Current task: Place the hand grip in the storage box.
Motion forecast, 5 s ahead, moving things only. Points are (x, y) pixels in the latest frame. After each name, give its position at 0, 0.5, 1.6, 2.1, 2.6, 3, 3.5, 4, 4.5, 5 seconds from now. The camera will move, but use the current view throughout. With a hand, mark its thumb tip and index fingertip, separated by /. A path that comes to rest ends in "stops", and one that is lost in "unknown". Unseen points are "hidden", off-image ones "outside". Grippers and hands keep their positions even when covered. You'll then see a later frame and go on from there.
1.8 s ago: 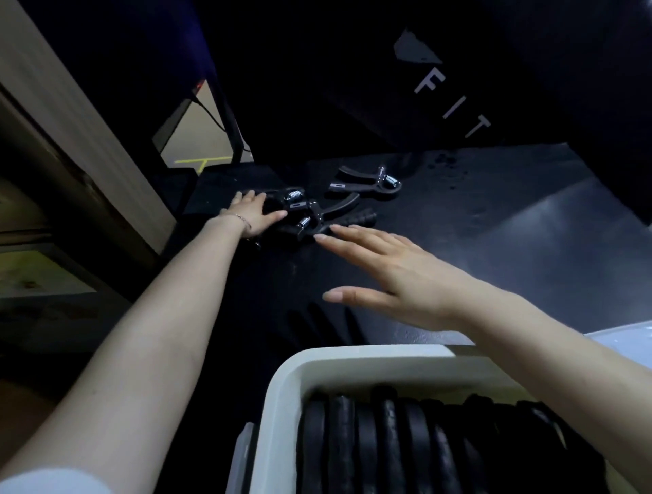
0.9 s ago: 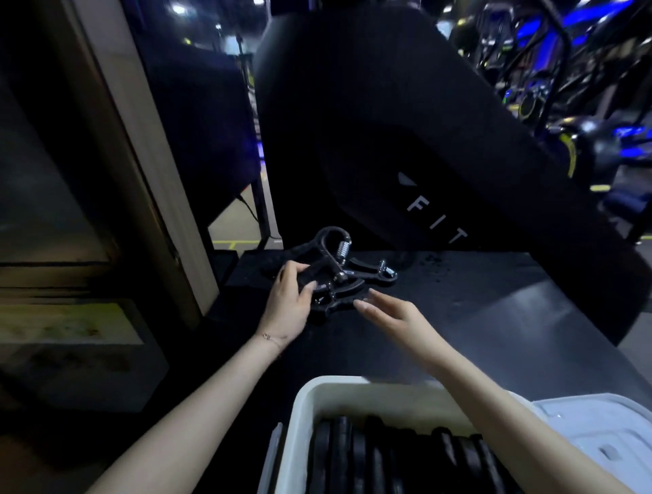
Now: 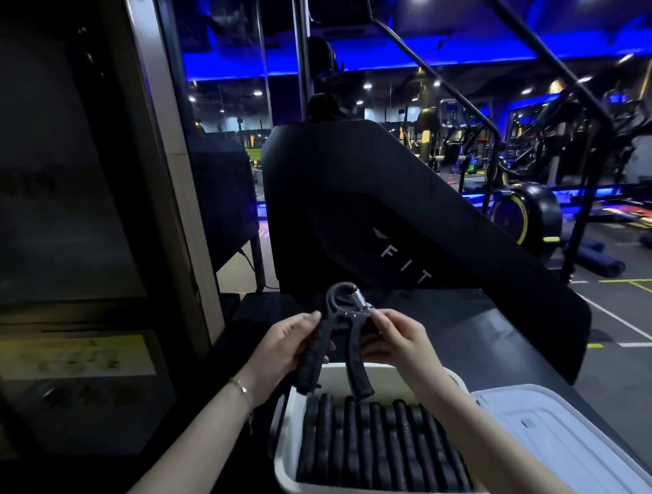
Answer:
black hand grip: (339, 334) (337, 383) (357, 441) (344, 443) (337, 430) stops
black hand grip with counter: (298, 328) (298, 328) (298, 328) (298, 328) (298, 328) (298, 328) (307, 329) (304, 348) (325, 311) (376, 348)
left hand: (320, 313)/(334, 329) (335, 377)/(326, 349) (365, 432)/(365, 390) (357, 403)/(362, 368) (314, 347)/(307, 323) (310, 345)/(298, 318) (309, 342)/(301, 319) (308, 363)/(303, 332) (323, 328)/(335, 277) (368, 360)/(376, 300)
right hand: (370, 311)/(357, 319) (354, 376)/(358, 375) (361, 443)/(368, 447) (356, 414)/(354, 398) (327, 367)/(322, 341) (329, 364)/(319, 340) (330, 369)/(319, 356) (328, 371)/(321, 362) (344, 308)/(342, 300) (402, 336)/(390, 327)

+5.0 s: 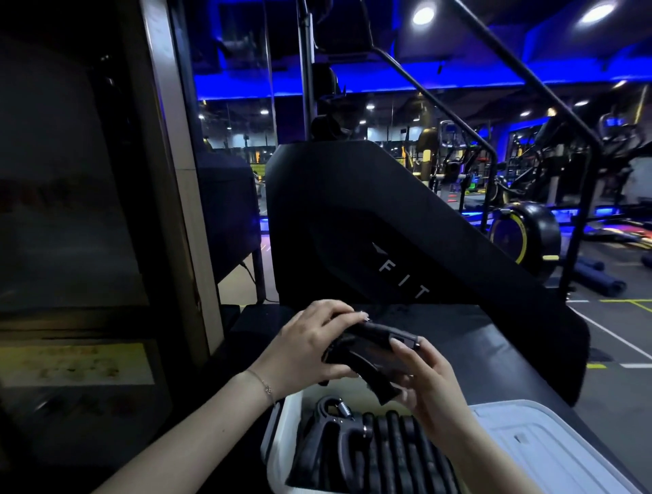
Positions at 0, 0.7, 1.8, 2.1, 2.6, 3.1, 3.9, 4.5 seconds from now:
black hand grip with counter: (365, 351) (345, 344) (341, 437) (339, 439) (335, 351) (329, 411) (336, 447) (336, 449)
left hand: (359, 367)/(368, 309) (354, 352)/(356, 340) (322, 455)/(317, 435) (321, 459)/(315, 439) (335, 359)/(346, 364) (313, 370)/(327, 377) (338, 426)/(331, 383) (332, 420)/(331, 381)
right hand: (391, 343)/(381, 335) (399, 357)/(375, 380) (345, 445)/(365, 463) (347, 447)/(378, 473) (334, 385)/(353, 386) (340, 456)/(333, 379) (375, 451)/(336, 395) (392, 429)/(341, 393)

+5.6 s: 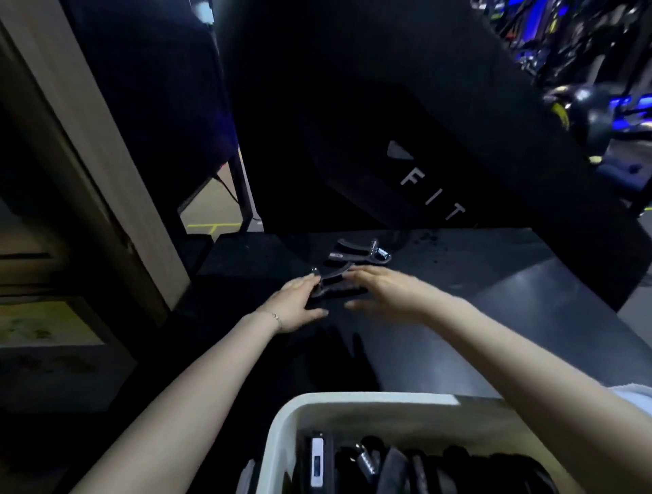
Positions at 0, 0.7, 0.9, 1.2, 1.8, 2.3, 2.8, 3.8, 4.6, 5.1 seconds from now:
black hand grip: (334, 282) (336, 302) (333, 299) (365, 307) (557, 416) (538, 456) (530, 486) outside outside outside
black hand grip with counter: (361, 252) (361, 252) (361, 252) (361, 252) (361, 252) (361, 252) (361, 252) (361, 252) (361, 252) (367, 269)
left hand: (327, 309)/(317, 272) (335, 316)/(325, 283) (329, 319)/(322, 275) (343, 327)/(365, 273) (547, 471)/(479, 287) (574, 435)/(485, 450) (539, 454)/outside (392, 282)/(379, 308) (363, 280)/(355, 251) (367, 282)/(358, 267)
right hand: (344, 301)/(339, 268) (351, 322)/(351, 278) (362, 326)/(362, 267) (387, 292)/(409, 243) (630, 461)/(570, 447) outside outside/(591, 452) outside/(486, 468) (435, 392)/(409, 318) (433, 398)/(408, 325)

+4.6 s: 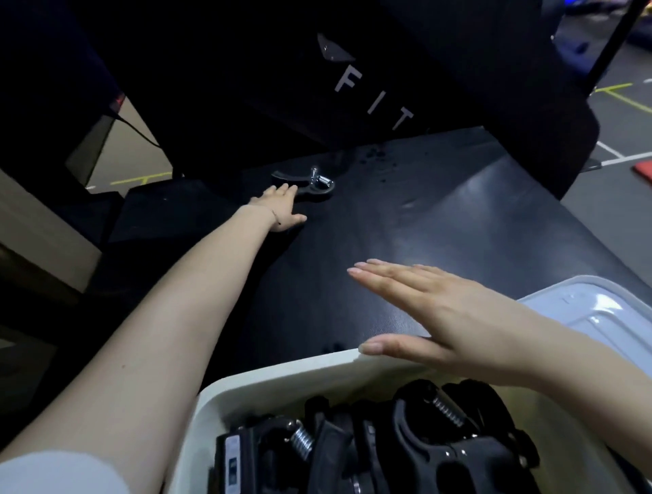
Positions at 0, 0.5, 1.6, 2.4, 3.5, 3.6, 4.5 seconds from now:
black hand grip with counter: (306, 183) (308, 202) hidden hidden hidden hidden hidden
left hand: (305, 215)/(292, 182) (310, 217)/(297, 200) (411, 305)/(495, 342) unknown
right hand: (371, 350)/(341, 258) (370, 356)/(342, 267) (527, 464)/(571, 201) unknown

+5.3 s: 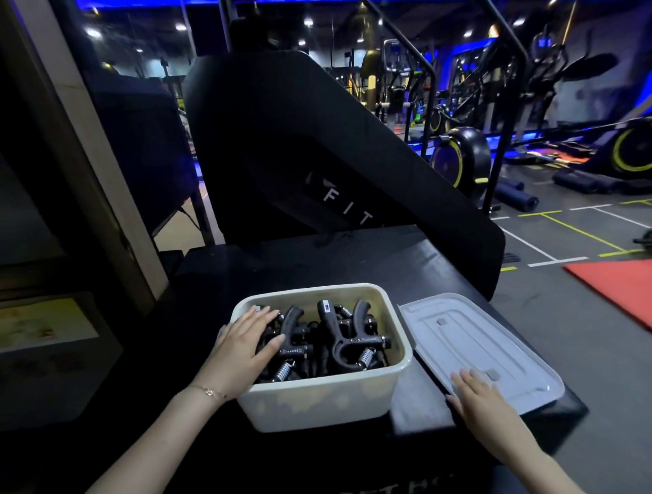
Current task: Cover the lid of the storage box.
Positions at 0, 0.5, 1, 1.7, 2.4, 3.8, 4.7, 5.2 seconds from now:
white storage box lid: (477, 351) (460, 255) (341, 254) (299, 251) (310, 317) (314, 326) (313, 327) (307, 327)
left hand: (281, 336)/(279, 305) (292, 268)/(296, 242) (258, 229)/(246, 196) (186, 222)/(207, 234) (235, 317)/(229, 293) (250, 292)/(257, 292) (248, 291)/(254, 296) (278, 310)/(272, 291)
right hand: (448, 388)/(464, 408) (499, 268)/(502, 267) (399, 202)/(391, 217) (379, 210)/(380, 185) (379, 301)/(381, 286) (343, 301)/(355, 279) (342, 294)/(359, 277) (329, 303)/(330, 293)

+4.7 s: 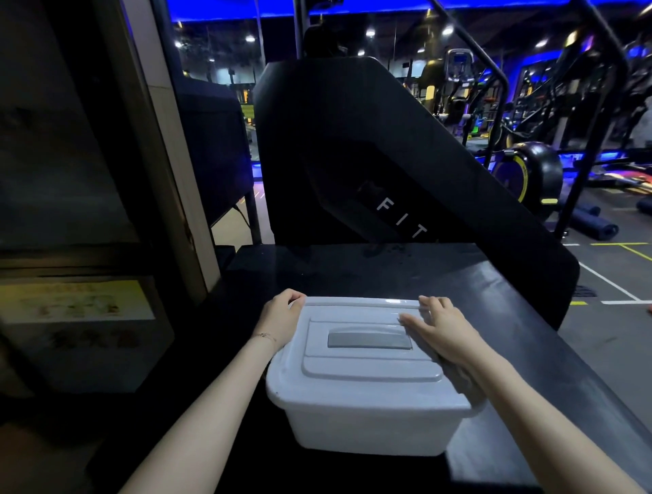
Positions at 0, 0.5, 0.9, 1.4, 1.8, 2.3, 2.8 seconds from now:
left hand: (302, 296)/(307, 302) (333, 321)/(326, 299) (321, 319)/(315, 296) (304, 326)/(300, 337) (298, 325)/(303, 317) (291, 331)/(322, 304) (292, 331)/(323, 304)
right hand: (402, 312)/(420, 296) (388, 320)/(388, 309) (365, 342)/(373, 306) (365, 344)/(375, 306) (365, 344)/(373, 305) (432, 332)/(443, 361) (445, 329)/(461, 341)

